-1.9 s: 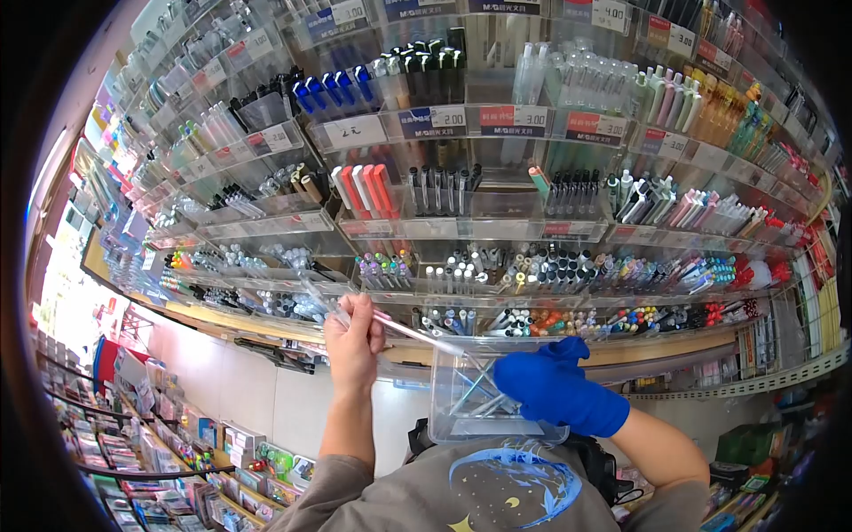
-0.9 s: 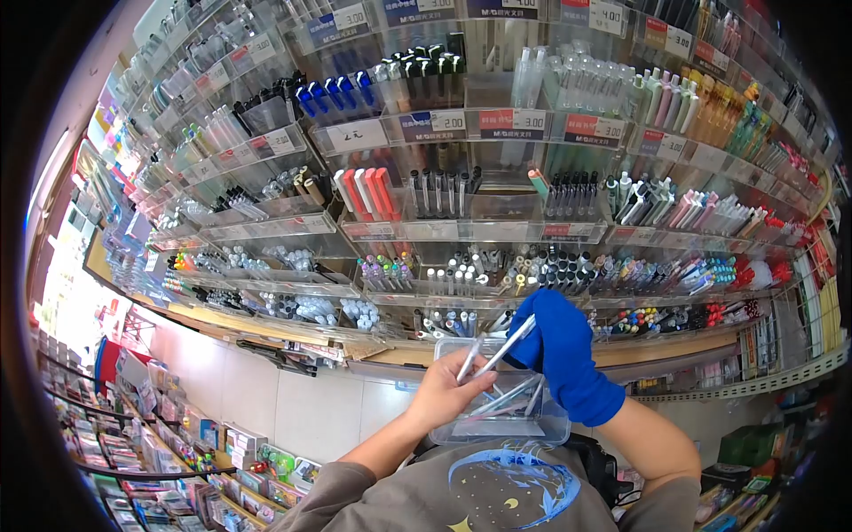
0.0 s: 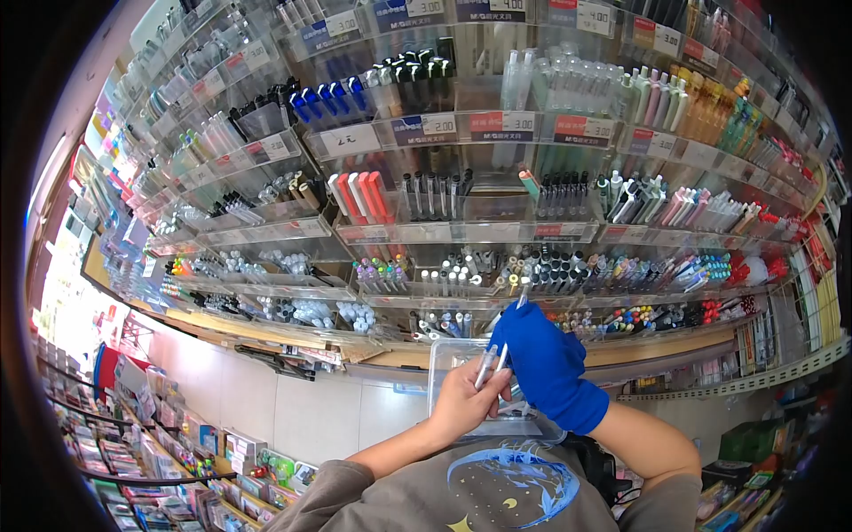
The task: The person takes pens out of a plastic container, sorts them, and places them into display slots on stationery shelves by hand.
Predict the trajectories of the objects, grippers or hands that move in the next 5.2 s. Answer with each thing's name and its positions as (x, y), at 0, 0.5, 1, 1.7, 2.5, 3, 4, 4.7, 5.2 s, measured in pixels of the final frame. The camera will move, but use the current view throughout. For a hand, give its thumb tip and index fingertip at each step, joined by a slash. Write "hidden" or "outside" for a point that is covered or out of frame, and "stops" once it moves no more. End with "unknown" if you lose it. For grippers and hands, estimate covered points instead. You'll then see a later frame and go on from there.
blue cleaning cloth: (546, 366) (547, 374) (541, 385) (542, 385) (559, 362) (552, 367) (544, 374) (526, 383) (515, 374)
slim white pen: (511, 332) (505, 320) (450, 340) (419, 332) hidden hidden hidden hidden hidden
translucent white pen: (486, 366) (463, 363) (373, 320) (344, 323) (465, 360) (491, 361) (499, 323) (470, 346) (452, 354)
left hand: (507, 371)/(507, 380) (482, 355)/(485, 355) (415, 312)/(429, 316) (379, 309)/(391, 310) (479, 363)/(480, 365) (506, 386)/(502, 395) (492, 369)/(502, 378) (459, 355)/(473, 353) (411, 338)/(424, 348)
right hand: (510, 329)/(505, 343) (501, 360)/(505, 356) (488, 382)/(493, 380) (488, 372)/(497, 396) (513, 337)/(510, 335) (510, 338)/(498, 336) (504, 352)/(500, 349) (488, 394)/(489, 393) (499, 365)/(500, 384)

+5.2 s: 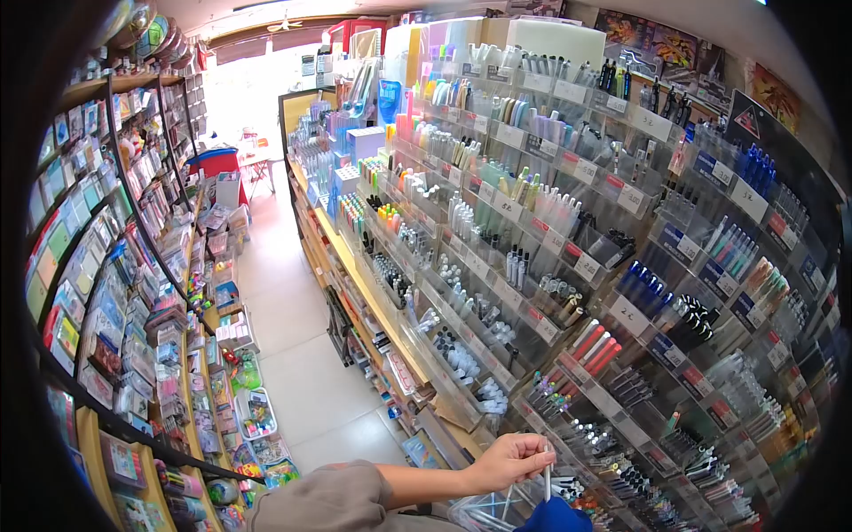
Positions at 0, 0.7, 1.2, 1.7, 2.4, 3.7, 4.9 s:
blue cleaning cloth: (556, 519) (549, 516) (542, 515) outside outside outside outside
translucent white pen: (547, 479) (551, 495) (549, 497) (548, 497) (547, 498) hidden hidden
bunch of white and pastel pens: hidden hidden hidden hidden (536, 515) (537, 526) (510, 523)
left hand: (552, 453)/(548, 464) (559, 498)/(549, 503) (553, 467)/(554, 474) unknown

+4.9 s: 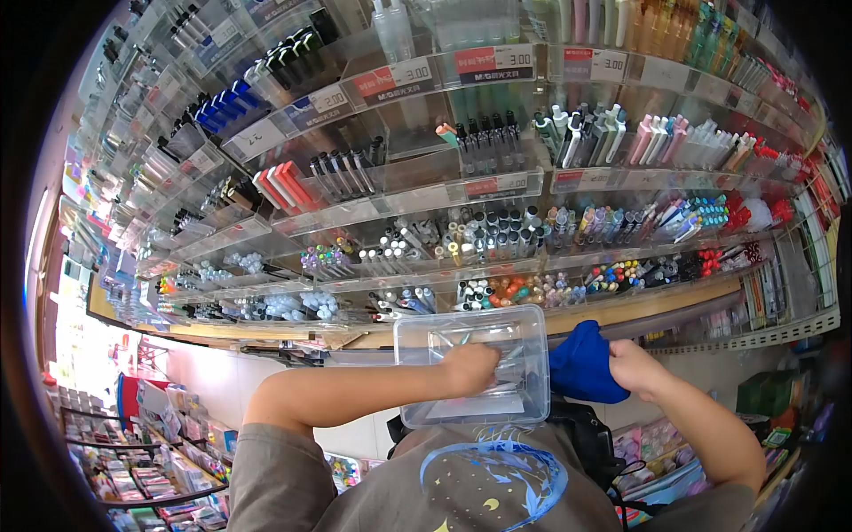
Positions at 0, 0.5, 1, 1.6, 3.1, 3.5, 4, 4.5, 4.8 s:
blue cleaning cloth: (586, 366) (521, 359) (481, 353) stops
bunch of white and pastel pens: (479, 370) (409, 340) (360, 356) (362, 358) (403, 357) (391, 369) (409, 385) (381, 399) (369, 399)
left hand: (492, 379)/(486, 365) (419, 315)/(422, 330) (350, 324)/(363, 330) (355, 326)/(364, 335) (430, 354)/(418, 338) (369, 327)/(380, 328) (421, 361)/(421, 344) (382, 388)/(393, 366) (371, 392)/(383, 374)
right hand: (590, 357)/(586, 364) (527, 358)/(527, 333) (455, 367)/(479, 357) (445, 367)/(466, 360) (427, 336)/(441, 338) (423, 374)/(434, 371) (424, 394)/(436, 397) (469, 356)/(469, 350) (466, 360)/(465, 358)

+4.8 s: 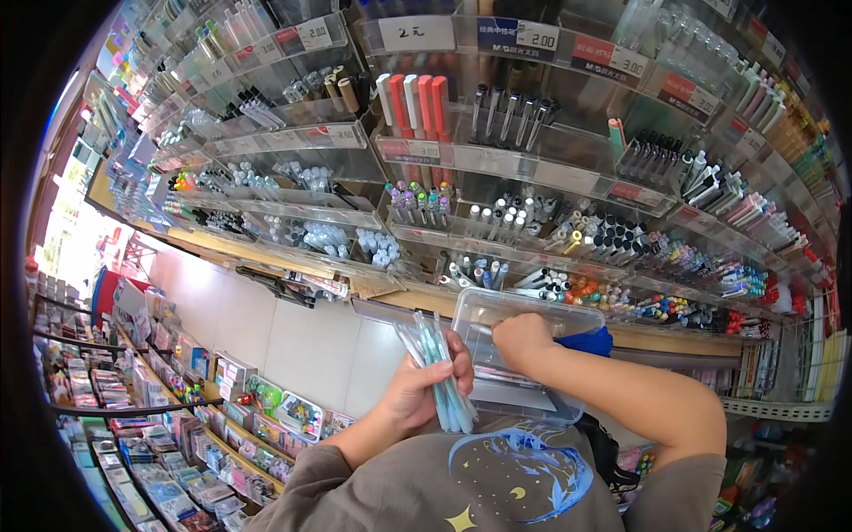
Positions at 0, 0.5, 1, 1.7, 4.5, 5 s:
bunch of white and pastel pens: (441, 374) (432, 365) (432, 363) (442, 368) hidden (520, 341)
left hand: (448, 367)/(455, 346) (440, 353)/(447, 335) (437, 349)/(445, 331) (450, 355)/(459, 340) unknown
right hand: (511, 347)/(508, 344) (491, 356)/(487, 353) (493, 371)/(507, 364) (493, 387)/(493, 377) unknown

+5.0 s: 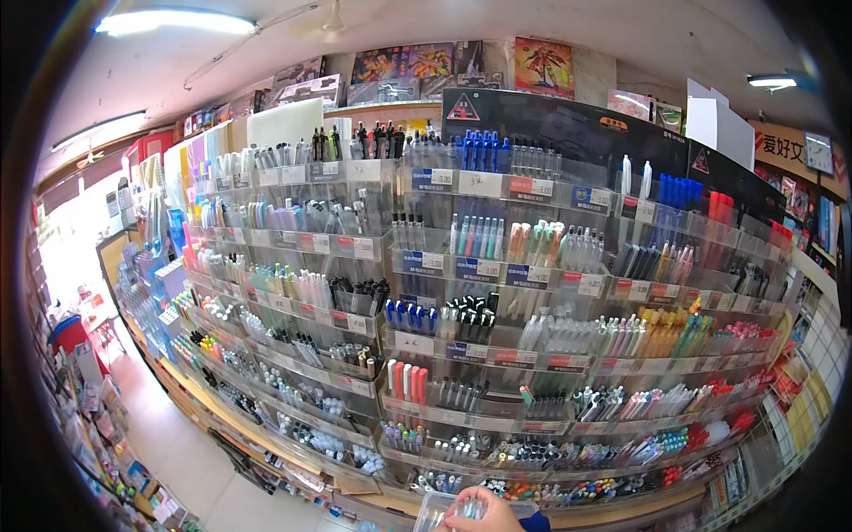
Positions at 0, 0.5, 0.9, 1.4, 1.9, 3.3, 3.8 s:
bunch of white and pastel pens: (466, 512) (464, 508) (462, 507) (460, 511) (509, 417) (470, 172) (471, 188)
left hand: outside/(487, 527) (455, 510)/(467, 499) (445, 500)/(473, 500) (445, 496)/(473, 496) (443, 475)/(473, 476) (467, 217)/(458, 208) (475, 218)/(463, 221)
right hand: (447, 518)/(459, 499) (443, 506)/(456, 488) (439, 506)/(450, 484) (435, 522)/(439, 500) (490, 407)/(497, 399) (451, 178)/(462, 175) (453, 188)/(487, 204)

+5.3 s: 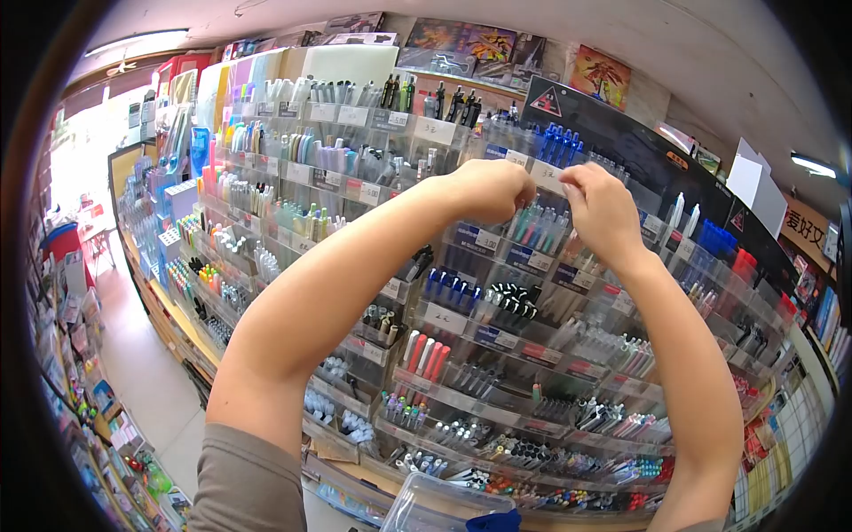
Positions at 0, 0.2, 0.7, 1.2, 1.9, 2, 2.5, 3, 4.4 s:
clear pen with dark cap: hidden hidden hidden (494, 191) (471, 172) (468, 169) (450, 179) (456, 193) (469, 200)
left hand: (503, 206)/(521, 206) (499, 208)/(520, 206) (491, 205)/(508, 212) (476, 189)/(475, 192) (461, 161)/(468, 165) (456, 148)/(464, 152) (436, 148)/(444, 149) (448, 177)/(453, 170) (501, 252)/(494, 212)
right hand: (568, 192)/(563, 184) (553, 218)/(544, 197) (543, 234)/(534, 204) (531, 214)/(522, 191) (465, 192)/(471, 185) (452, 190)/(463, 182) (450, 191)/(461, 189) (464, 201)/(458, 192) (467, 195)/(465, 185)

